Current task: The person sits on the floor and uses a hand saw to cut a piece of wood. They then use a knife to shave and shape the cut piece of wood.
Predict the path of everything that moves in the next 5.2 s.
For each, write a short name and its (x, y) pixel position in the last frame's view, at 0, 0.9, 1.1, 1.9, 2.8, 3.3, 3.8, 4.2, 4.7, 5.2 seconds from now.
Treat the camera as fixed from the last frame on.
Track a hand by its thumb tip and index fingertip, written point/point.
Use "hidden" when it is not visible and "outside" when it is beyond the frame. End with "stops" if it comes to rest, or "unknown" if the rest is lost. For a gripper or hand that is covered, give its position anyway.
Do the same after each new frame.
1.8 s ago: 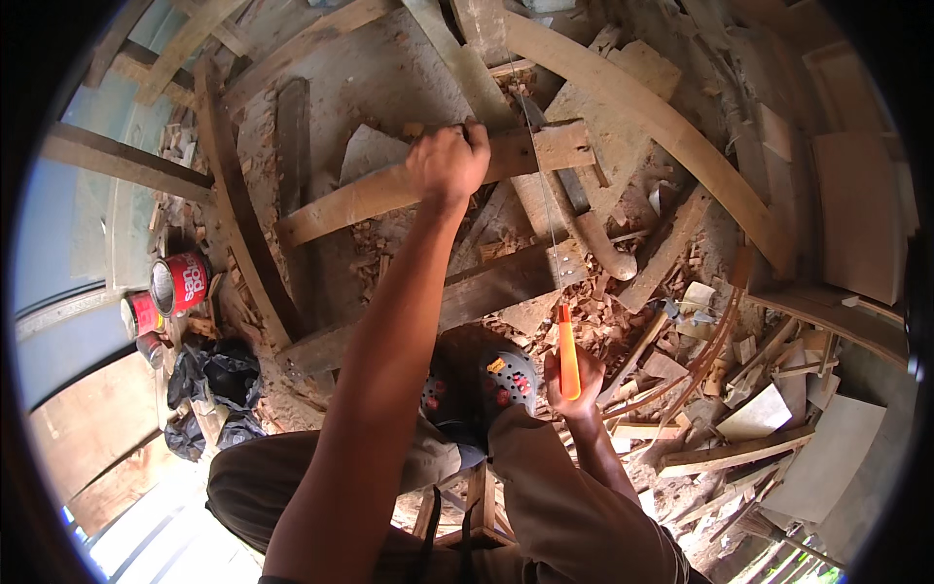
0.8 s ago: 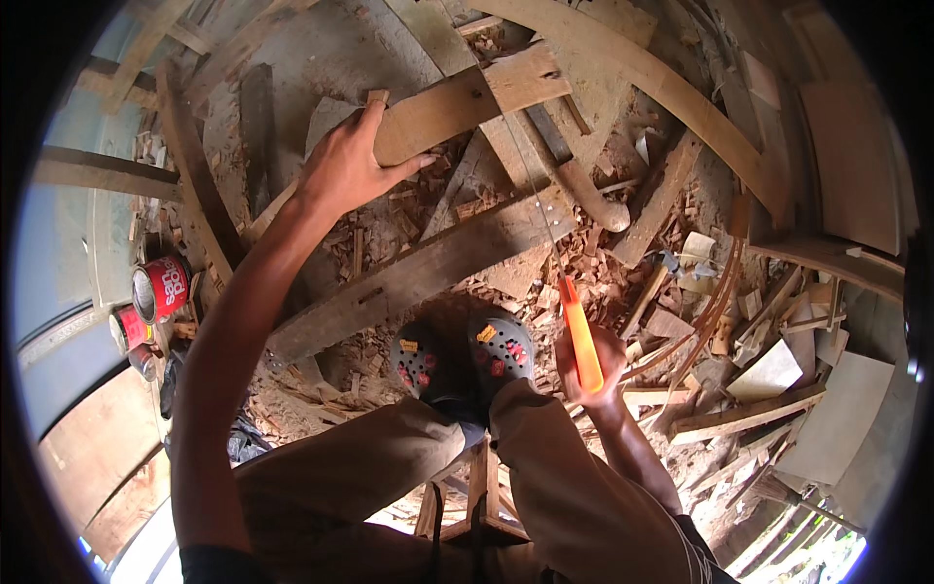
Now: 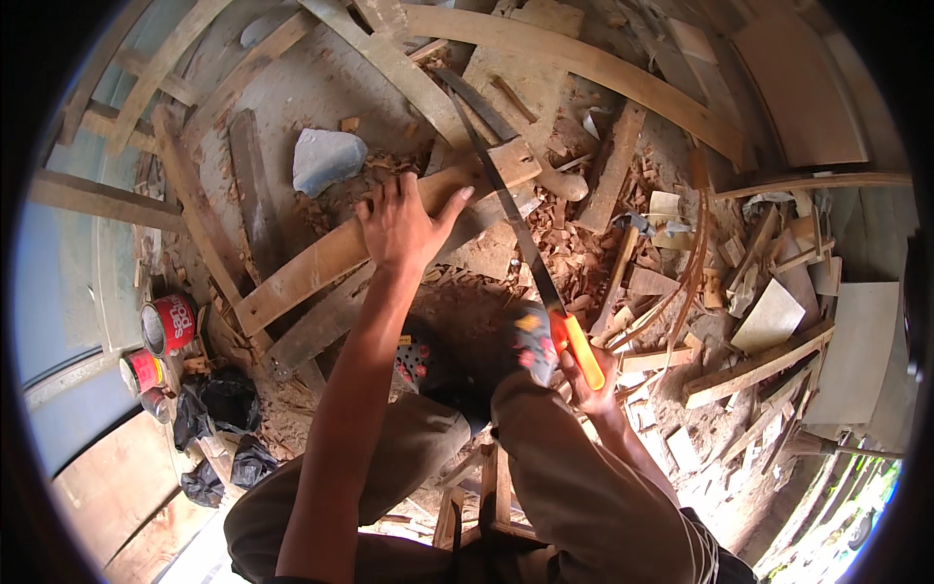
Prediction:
short wooden plank: (382, 231) (385, 236) (381, 241) (395, 248) (407, 268) (409, 259) (411, 257) (402, 262) (404, 261) (392, 264)
hand saw with orange handle: (534, 263) (531, 208) (529, 230) (539, 224) (569, 286) (571, 272) (532, 199) (525, 207) (531, 205) (561, 187)
left hand: (465, 195)/(410, 179) (470, 211)/(426, 194) (469, 213)/(426, 194) (496, 230)/(440, 186) (483, 241)/(442, 201) (482, 238)/(439, 202) (492, 233)/(453, 193) (478, 235)/(441, 192) (485, 234)/(443, 195) (484, 225)/(446, 183)
right hand: (564, 356)/(566, 359) (533, 292)/(537, 294) (540, 316)/(543, 318) (554, 305)/(557, 306) (604, 372)/(601, 367) (601, 355)/(594, 335) (560, 295)/(578, 292) (555, 274)/(551, 271) (551, 289)/(561, 273) (523, 356)/(544, 373)

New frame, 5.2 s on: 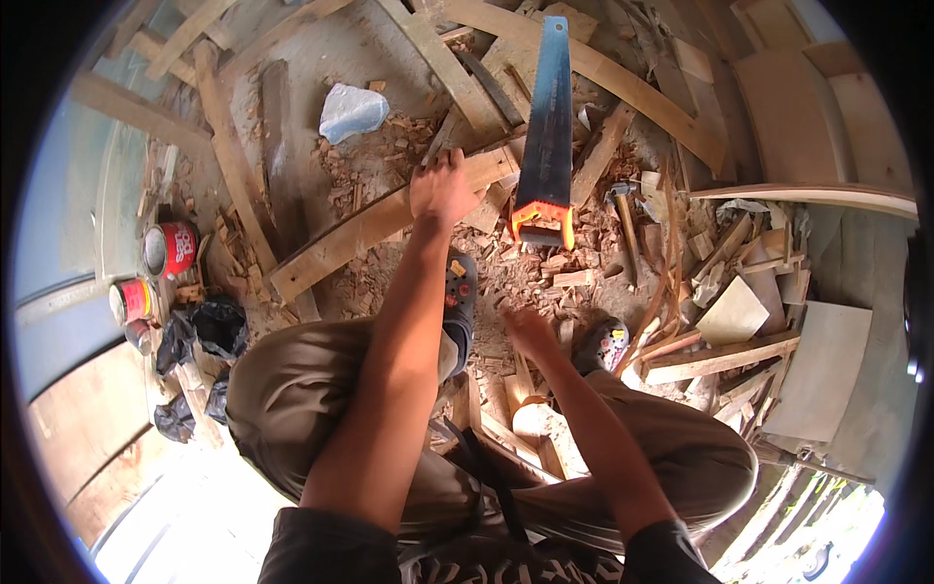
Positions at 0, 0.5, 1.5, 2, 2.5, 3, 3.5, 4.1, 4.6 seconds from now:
short wooden plank: (397, 209) (414, 209) (411, 202) (418, 198) (405, 209) (401, 202) (398, 187) stops
hand saw with orange handle: (547, 153) (547, 153) (553, 187) (570, 183) (572, 179) (544, 209) (531, 220) (519, 204) (514, 188)
small wooden stool: (493, 431) (475, 450) (475, 466) stops
left hand: (481, 186)/(454, 147) (477, 203)/(450, 167) (476, 189)/(442, 148) (488, 191)/(456, 147) (482, 197)/(455, 156) (481, 195)/(449, 156) stops
right hand: (500, 311)/(517, 331) (439, 419)/(453, 407) (570, 225)/(586, 234) (594, 218)/(592, 218) (596, 235)/(597, 249) (549, 270)/(558, 280) (532, 291)/(535, 305) (530, 304)/(531, 305) (545, 286)/(543, 290)

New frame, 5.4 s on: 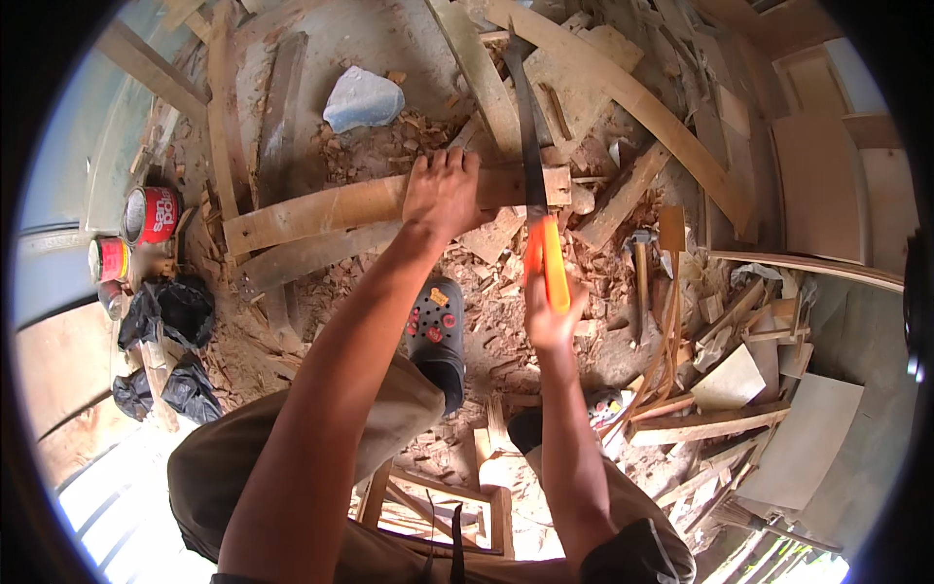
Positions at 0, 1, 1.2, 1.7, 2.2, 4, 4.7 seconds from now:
hand saw with orange handle: (534, 182) (537, 284) (533, 176) (529, 159) (529, 192) (532, 292) (534, 228)
right hand: (533, 285)/(525, 294) (544, 378)/(542, 358) (543, 273)/(535, 274) (539, 265)/(532, 273) (533, 297)/(530, 300) (534, 388)/(527, 389) (533, 315)/(535, 328)

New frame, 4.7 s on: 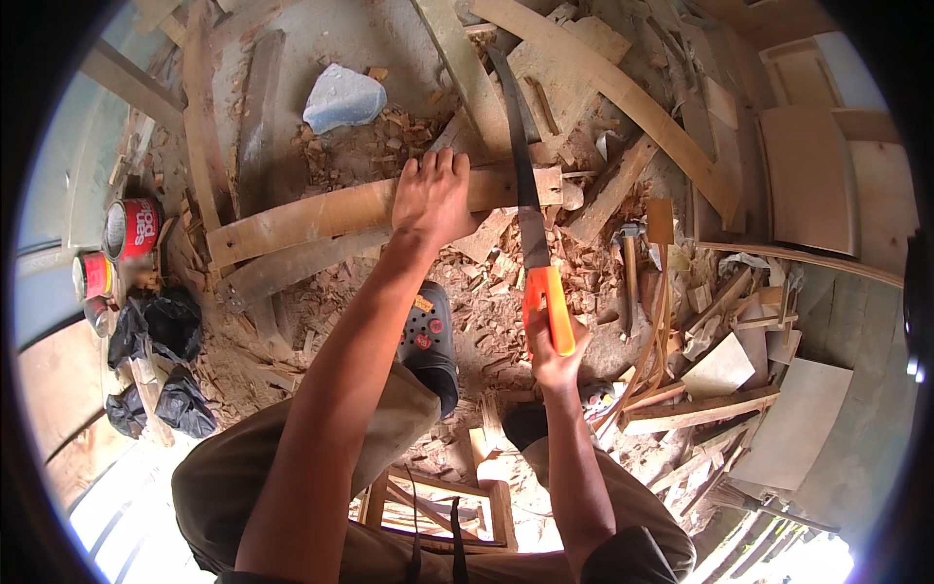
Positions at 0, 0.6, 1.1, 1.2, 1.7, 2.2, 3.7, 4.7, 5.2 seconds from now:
hand saw with orange handle: (531, 226) (530, 264) (534, 234) (539, 204) (532, 198) (527, 208) (528, 278) (530, 259) (526, 238)
right hand: (531, 314)/(532, 326) (531, 368)/(531, 359) (538, 336)/(535, 333) (538, 302)/(535, 310) (527, 299)/(524, 293) (520, 302)/(517, 300) (531, 386)/(538, 361) (530, 373)/(532, 351) (527, 338)/(526, 335)

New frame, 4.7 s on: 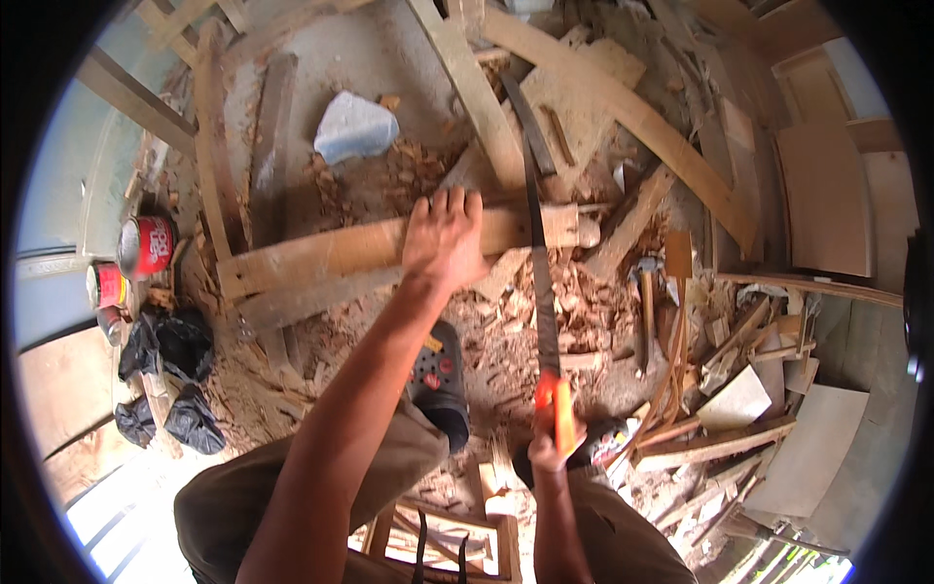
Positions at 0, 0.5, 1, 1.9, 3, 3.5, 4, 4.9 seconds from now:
hand saw with orange handle: (544, 299) (539, 278) (543, 265) (545, 280) (542, 239) (542, 268) (546, 294) (539, 282)
right hand: (542, 415)/(545, 393) (540, 379)/(539, 376) (538, 365)/(536, 361) (546, 384)/(543, 380) (533, 336)/(532, 339) (533, 371)/(531, 355) (541, 397)/(543, 378) (532, 380)/(539, 356)

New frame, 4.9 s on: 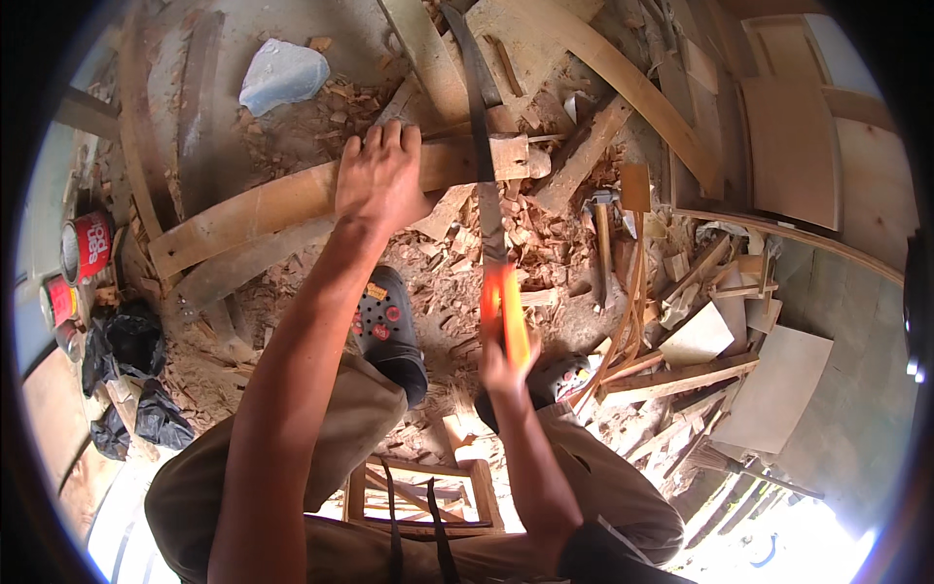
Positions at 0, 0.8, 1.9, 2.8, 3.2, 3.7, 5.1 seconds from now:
short wooden plank: (336, 190) (339, 179) (337, 185) (235, 246) outside (445, 461) (277, 457)
hand saw with orange handle: (490, 219) (487, 128) (580, 238) (533, 290) stops
left hand: (445, 191)/(405, 136) (443, 182)/(412, 137) (450, 193)/(410, 128) (346, 199)/(323, 85) unknown
right hand: (489, 323)/(495, 297) (474, 227)/(474, 228) (536, 305)/(545, 307) (673, 78)/(565, 18) unknown

